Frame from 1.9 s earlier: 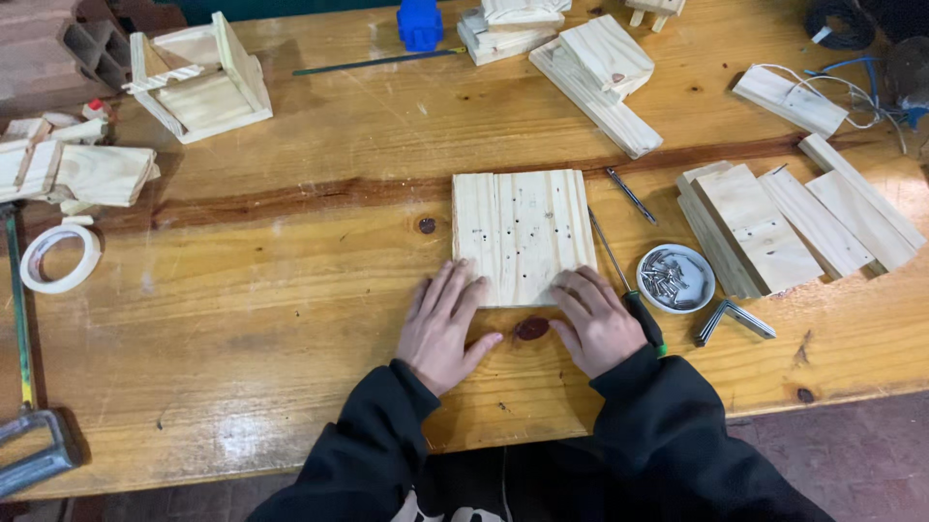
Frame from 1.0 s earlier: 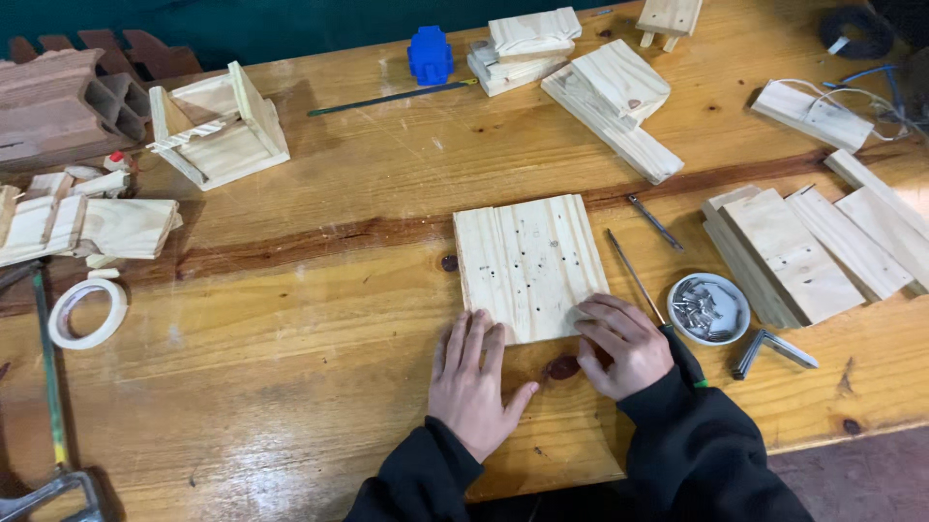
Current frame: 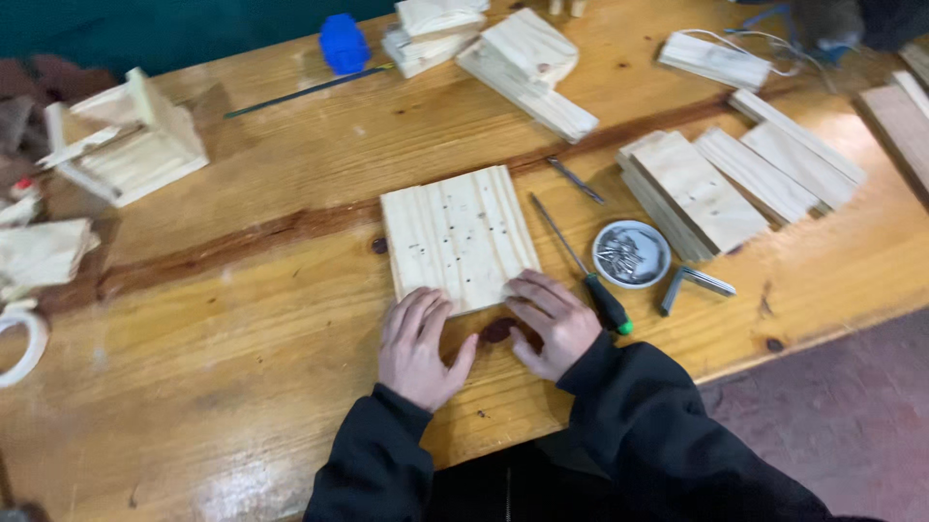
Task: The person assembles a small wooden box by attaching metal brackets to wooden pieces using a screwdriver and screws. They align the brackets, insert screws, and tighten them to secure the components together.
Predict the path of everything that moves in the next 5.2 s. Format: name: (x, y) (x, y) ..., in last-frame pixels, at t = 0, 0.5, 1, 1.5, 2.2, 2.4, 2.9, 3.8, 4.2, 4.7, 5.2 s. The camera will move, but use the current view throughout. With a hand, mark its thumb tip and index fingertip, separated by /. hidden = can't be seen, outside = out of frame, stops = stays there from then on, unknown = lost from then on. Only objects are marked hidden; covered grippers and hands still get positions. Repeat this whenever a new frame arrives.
small drilled wooden plank: (700, 191) (700, 191) (700, 188) (692, 196) (514, 359) (512, 354) (513, 339) (511, 340) (511, 340) (511, 340) (499, 341)
metal L-bracket: (687, 274) (687, 274) hidden hidden hidden hidden hidden (675, 282) (696, 295) (588, 321) (537, 340)
left hand: (477, 335)/(456, 308) (505, 324)/(481, 300) (659, 337)/(636, 293) (643, 322)/(616, 271) (502, 398)/(479, 333) (504, 392)/(476, 331) (516, 383)/(485, 320) (689, 387)/(682, 330) (686, 384)/(677, 331) (557, 346)/(550, 352) (492, 347)/(475, 329)
right hand: (509, 325)/(506, 301) (542, 318)/(538, 302) (693, 244)/(758, 198) (702, 248)/(766, 206) (554, 384)/(547, 320) (556, 375)/(544, 313) (583, 363)/(586, 329) (726, 311)/(725, 300) (743, 315)/(741, 307) (628, 344)/(632, 342) (537, 359)/(534, 349)

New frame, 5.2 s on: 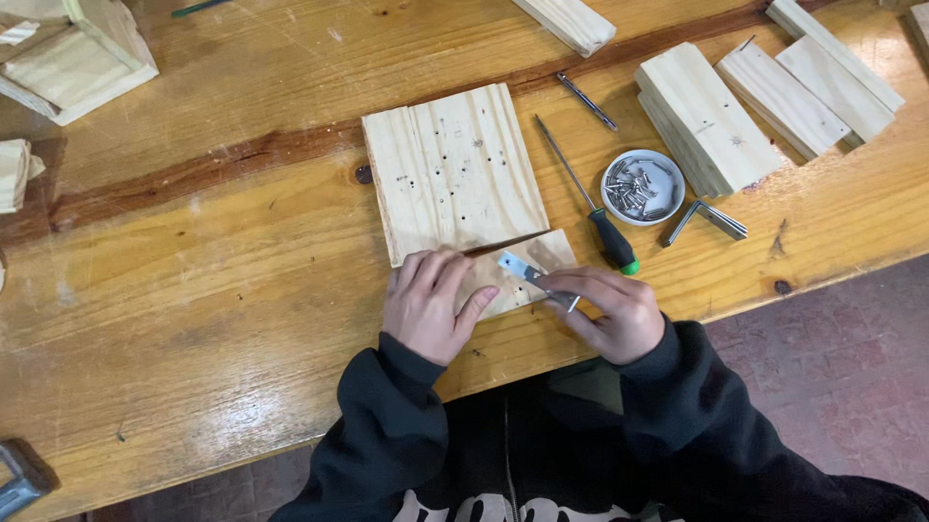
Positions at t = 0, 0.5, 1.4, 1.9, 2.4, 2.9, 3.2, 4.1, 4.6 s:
small drilled wooden plank: (498, 280) (523, 309) (551, 310) (552, 308) (551, 308) (544, 311) (530, 306) stops
metal L-bracket: (540, 280) (547, 285) (567, 298) (567, 298) (566, 298) (557, 298) (545, 293) stops
left hand: (492, 287)/(473, 268) (495, 319)/(487, 289) (553, 334)/(527, 283) (525, 306)/(526, 292) (526, 305)/(531, 294) (521, 309)/(525, 301) (508, 307)/(511, 298) stops
right hand: (541, 300)/(538, 290) (559, 300)/(556, 290) (583, 303)/(585, 284) (580, 304)/(583, 285) (579, 303)/(584, 290) (571, 304)/(572, 286) (556, 300)/(558, 278) stops

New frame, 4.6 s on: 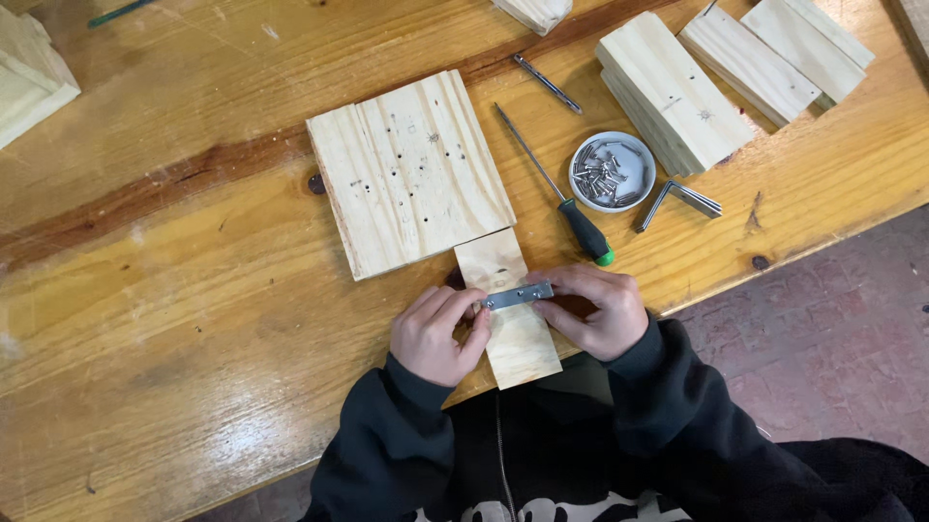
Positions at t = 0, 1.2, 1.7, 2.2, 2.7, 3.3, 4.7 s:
small silver screw: hidden hidden hidden hidden (514, 297) hidden (490, 306)
right hand: (531, 301)/(534, 280) (535, 309)/(536, 278) (620, 183)/(623, 166) (611, 174)/(606, 171) (529, 297)/(527, 306) (489, 301)/(495, 310) (579, 244)/(588, 214)

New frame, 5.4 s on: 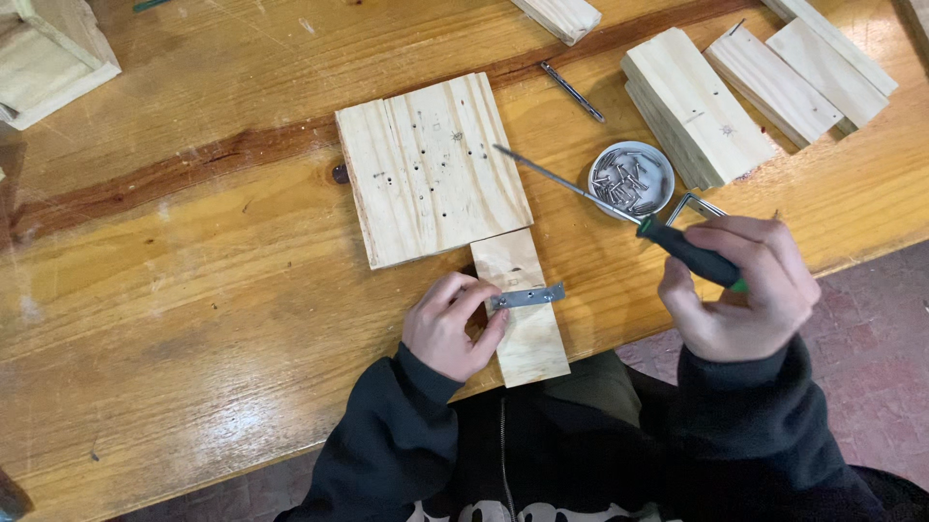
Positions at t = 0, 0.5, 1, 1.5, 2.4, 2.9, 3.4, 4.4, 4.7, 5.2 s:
green and black screwdriver: (643, 225) (655, 272) (588, 281) (542, 272) (548, 258) (549, 264) (525, 266) (535, 280) (545, 274) (546, 281)
small silver screw: (502, 300) (501, 299) (503, 300) (500, 309) (508, 316) (500, 316) (496, 312) (496, 323) stops
left hand: (504, 306)/(499, 292) (503, 303)/(501, 290) (503, 303)/(501, 294) (502, 304)/(499, 296) (508, 311)/(504, 288) (516, 325)/(501, 290) stops
right hand: (685, 252)/(693, 235) (714, 269)/(821, 205) (617, 288)/(682, 227) (545, 274)/(593, 201) (519, 263)/(575, 209) (530, 268)/(590, 220) (502, 268)/(554, 225) (561, 281)/(586, 244) (525, 275)/(607, 225) (560, 273)/(620, 235)

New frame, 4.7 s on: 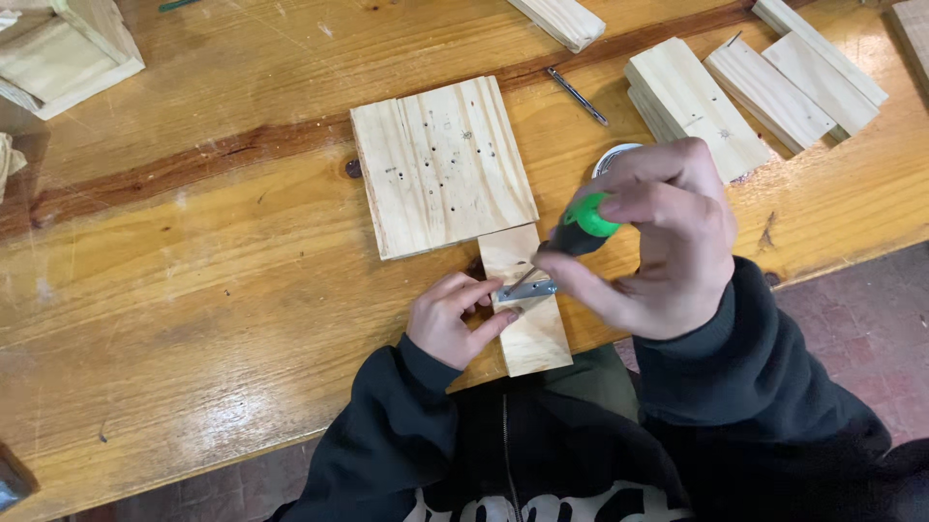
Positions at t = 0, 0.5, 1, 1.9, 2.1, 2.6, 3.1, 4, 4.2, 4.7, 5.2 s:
small drilled wooden plank: (524, 300) (524, 300) (524, 300) (524, 300) (524, 300) (524, 300) (524, 300) (524, 299) (526, 299) (521, 262) (506, 250)
metal L-bracket: (531, 290) (534, 289) (534, 289) (533, 288) (531, 290) (533, 288) (534, 289) (533, 287) (535, 288) (542, 290) (523, 256)
green and black screwdriver: (553, 249) (552, 256) (555, 252) (558, 256) (558, 255) (555, 255) (669, 196) (568, 227) stops
small silver screw: (505, 294) (510, 297) (513, 297) (506, 300) (506, 300) (504, 299) (505, 294) (506, 293) (509, 293) (514, 265) (490, 240)
left hand: (516, 313)/(503, 284) (515, 312)/(503, 285) (514, 311)/(503, 284) (513, 311)/(503, 284) (514, 311)/(502, 286) (514, 312)/(502, 285) (510, 305)/(503, 284) (513, 317)/(485, 287) (518, 318)/(486, 286) (521, 302)/(490, 237) (517, 265)/(478, 219)
right hand: (533, 254)/(612, 200) (567, 251)/(624, 210) (592, 245)/(627, 208) (587, 250)/(626, 205) (548, 254)/(630, 212) (555, 257)/(623, 220) (703, 218)/(800, 196) (577, 288)/(586, 276) (552, 312)/(566, 281) (526, 313)/(546, 272) (534, 278)/(549, 256)

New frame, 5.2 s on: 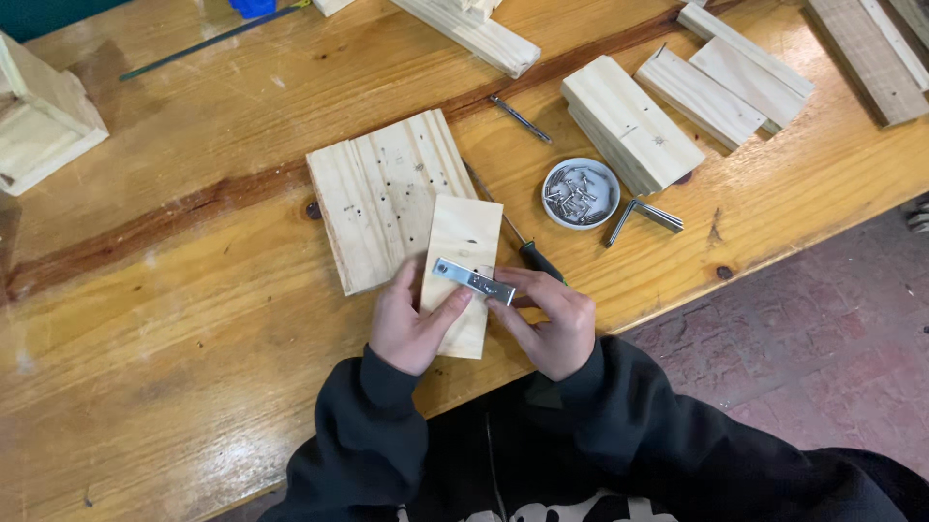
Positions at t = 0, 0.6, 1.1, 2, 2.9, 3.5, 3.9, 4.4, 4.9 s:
small drilled wooden plank: (460, 276) (437, 270) (422, 268) (428, 271) (427, 271) (426, 275) (427, 278) (436, 282) (437, 281)
metal L-bracket: (476, 280) (460, 269) (447, 269) (452, 272) (451, 269) (451, 271) (452, 272) (443, 280) (441, 278)
small silver screw: (443, 268) (422, 269) (409, 270) (414, 273) (414, 272) (413, 274) (415, 277) (422, 280) (424, 280)
left hand: (470, 289)/(433, 248) (447, 268)/(430, 265) (435, 270)/(417, 269) (436, 278)/(421, 265) (437, 273)/(419, 271) (437, 276)/(421, 275) (435, 276)/(420, 275) (439, 285)/(425, 278) (444, 286)/(428, 281)
right hand: (489, 300)/(499, 278) (570, 211)/(568, 196) (570, 202)/(567, 194) (576, 203)/(565, 195) (577, 201)/(577, 202) (570, 199)/(571, 195) (575, 186)/(578, 188) (461, 284)/(456, 283) (459, 278)/(454, 281)

